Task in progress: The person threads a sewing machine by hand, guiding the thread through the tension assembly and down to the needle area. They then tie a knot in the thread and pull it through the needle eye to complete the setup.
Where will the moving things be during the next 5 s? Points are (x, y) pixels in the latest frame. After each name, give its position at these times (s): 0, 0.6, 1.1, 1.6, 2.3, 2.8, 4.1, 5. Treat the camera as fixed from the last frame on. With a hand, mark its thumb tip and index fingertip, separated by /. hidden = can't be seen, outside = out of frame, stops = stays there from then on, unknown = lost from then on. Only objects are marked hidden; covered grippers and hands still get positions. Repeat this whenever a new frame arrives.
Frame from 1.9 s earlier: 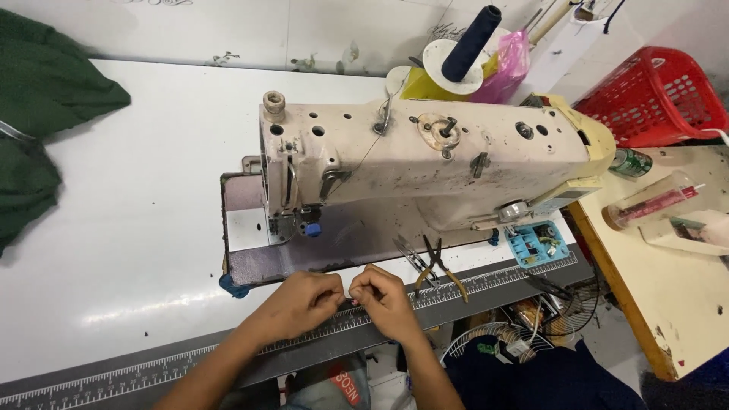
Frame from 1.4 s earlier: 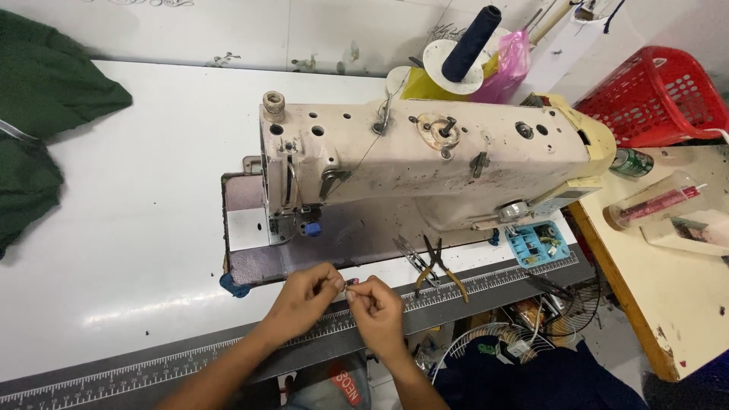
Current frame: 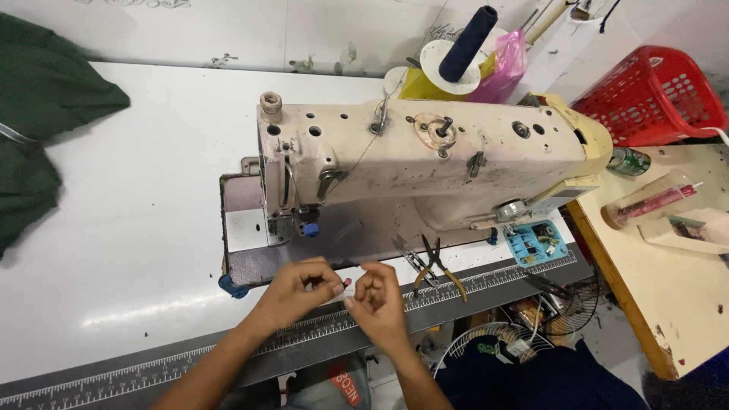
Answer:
small black and pink part with thread: (345, 282) (343, 283) (342, 282) (339, 275) (339, 274) (336, 270) (342, 278) (348, 284)
left hand: (341, 288)/(342, 292) (338, 288)/(339, 291) (337, 286)/(339, 287) (335, 280)/(337, 286) (334, 279)/(337, 284) (331, 275)/(333, 283) (337, 281)/(340, 286) (339, 292)/(346, 282)
right hand: (346, 299)/(362, 267) (343, 300)/(341, 299) (351, 289)/(347, 288) (357, 289)/(358, 278) (347, 287)/(340, 277) (350, 294)/(344, 284) (344, 287)/(340, 286) (349, 290)/(350, 295)

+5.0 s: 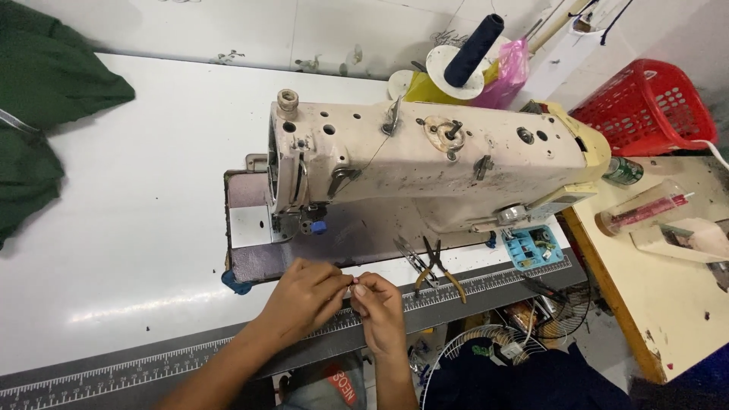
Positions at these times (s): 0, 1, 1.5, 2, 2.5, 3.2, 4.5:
small black and pink part with thread: (354, 281) (344, 267) (345, 271) (346, 272) (347, 275) (348, 278) (341, 288)
left hand: (345, 289)/(353, 279) (339, 275)/(341, 275) (339, 280)/(341, 280) (340, 280)/(341, 283) (339, 281)/(344, 285) (342, 286)/(347, 277) (335, 289)/(329, 294)
right hand: (355, 287)/(355, 292) (357, 295)/(358, 284) (358, 288)/(355, 284) (352, 279)/(349, 273) (349, 283)/(370, 257) (350, 283)/(353, 278) (343, 300)/(348, 295)

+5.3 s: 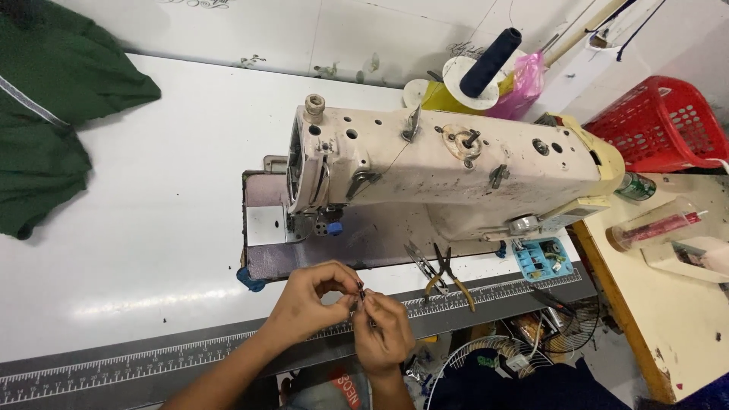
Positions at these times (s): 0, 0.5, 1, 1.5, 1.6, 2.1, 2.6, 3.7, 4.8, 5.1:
small black and pink part with thread: (361, 290) (362, 292) (356, 294) (358, 294) (356, 294) (353, 297) (364, 308) (370, 315) (379, 317) (391, 313)
left hand: (350, 299)/(357, 294) (358, 295)/(361, 293) (348, 297)/(347, 297) (348, 299)/(348, 298) (346, 298)/(347, 297) (346, 294)/(344, 297) (359, 309)/(358, 304) (365, 310)/(366, 306) (352, 298)/(371, 303) (373, 340)/(385, 303)
right hand: (360, 301)/(367, 300) (359, 303)/(367, 300) (354, 303)/(362, 301) (356, 302)/(363, 299) (353, 304)/(362, 300) (345, 308)/(357, 305) (359, 320)/(373, 302) (365, 322)/(375, 310) (382, 321)/(377, 303) (393, 313)/(390, 297)

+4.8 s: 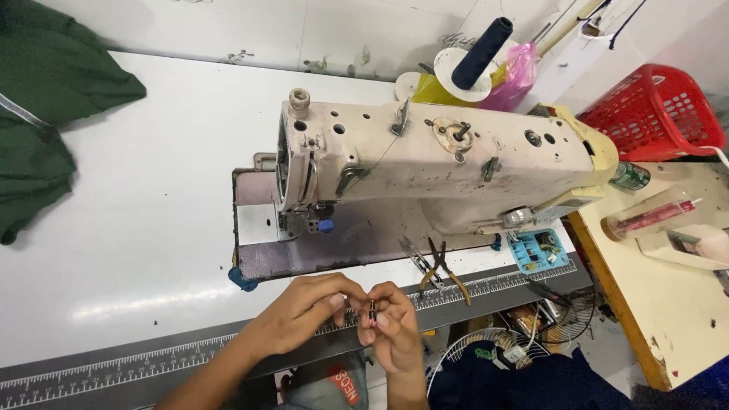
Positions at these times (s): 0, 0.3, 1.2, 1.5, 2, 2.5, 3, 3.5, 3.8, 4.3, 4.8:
left hand: (343, 296)/(363, 301) (366, 337)/(377, 299) (365, 313)/(373, 302) (369, 319)/(371, 309) (365, 314)/(370, 293) (352, 309)/(370, 313) (367, 334)/(365, 310) (368, 320)/(374, 310) (368, 322)/(370, 310) (363, 314)/(359, 312) (349, 315)/(369, 317)
right hand: (376, 318)/(370, 299) (386, 310)/(383, 294) (386, 303)/(385, 287) (383, 306)/(382, 292) (384, 315)/(384, 302) (389, 316)/(377, 302) (379, 308)/(370, 297) (376, 310)/(369, 296) (374, 311)/(367, 297) (368, 314)/(360, 302) (373, 315)/(369, 304)

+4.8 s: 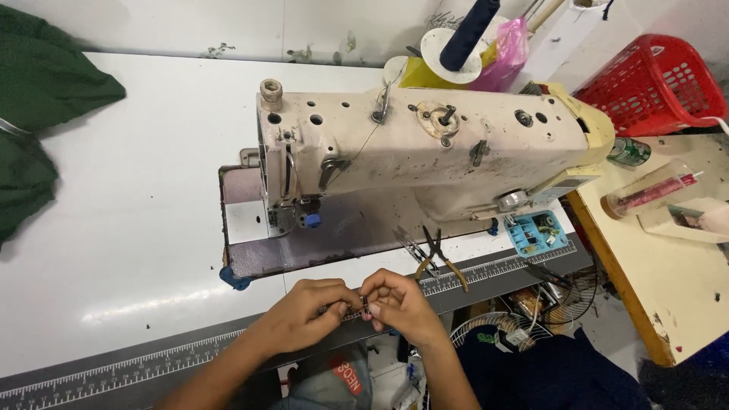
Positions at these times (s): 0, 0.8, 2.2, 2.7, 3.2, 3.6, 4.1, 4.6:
left hand: (340, 309)/(360, 309) (360, 324)/(363, 309) (350, 309)/(351, 309) (354, 307)/(356, 305) (356, 314)/(361, 308) (355, 310)/(361, 307) (353, 313)/(359, 306) (350, 289)/(356, 307)

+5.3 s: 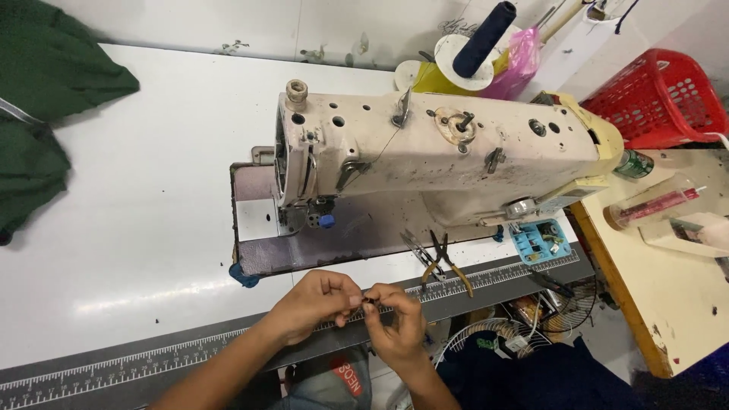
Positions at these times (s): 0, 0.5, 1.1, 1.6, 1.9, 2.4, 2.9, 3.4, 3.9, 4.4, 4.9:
small black and pink part with thread: (369, 301) (370, 298) (366, 295) (367, 295) (369, 295) (365, 300) (362, 298) (373, 303) (365, 300) (369, 308) (371, 322)
left hand: (363, 301)/(363, 306) (361, 302)/(364, 307) (360, 294)/(365, 301) (360, 291)/(368, 299) (365, 306)/(368, 301) (360, 302)/(362, 301) (360, 303)/(362, 301) (352, 316)/(368, 305) (346, 308)/(362, 308) (354, 313)/(352, 311) (352, 323)/(353, 318)
right hand: (368, 307)/(383, 302) (369, 304)/(382, 297) (371, 303)/(374, 293) (372, 302)/(374, 294) (372, 302)/(374, 294) (370, 307)/(367, 294) (365, 308)/(364, 298) (384, 304)/(381, 296) (382, 294)/(377, 302) (382, 308)/(383, 315) (383, 310)/(387, 316)

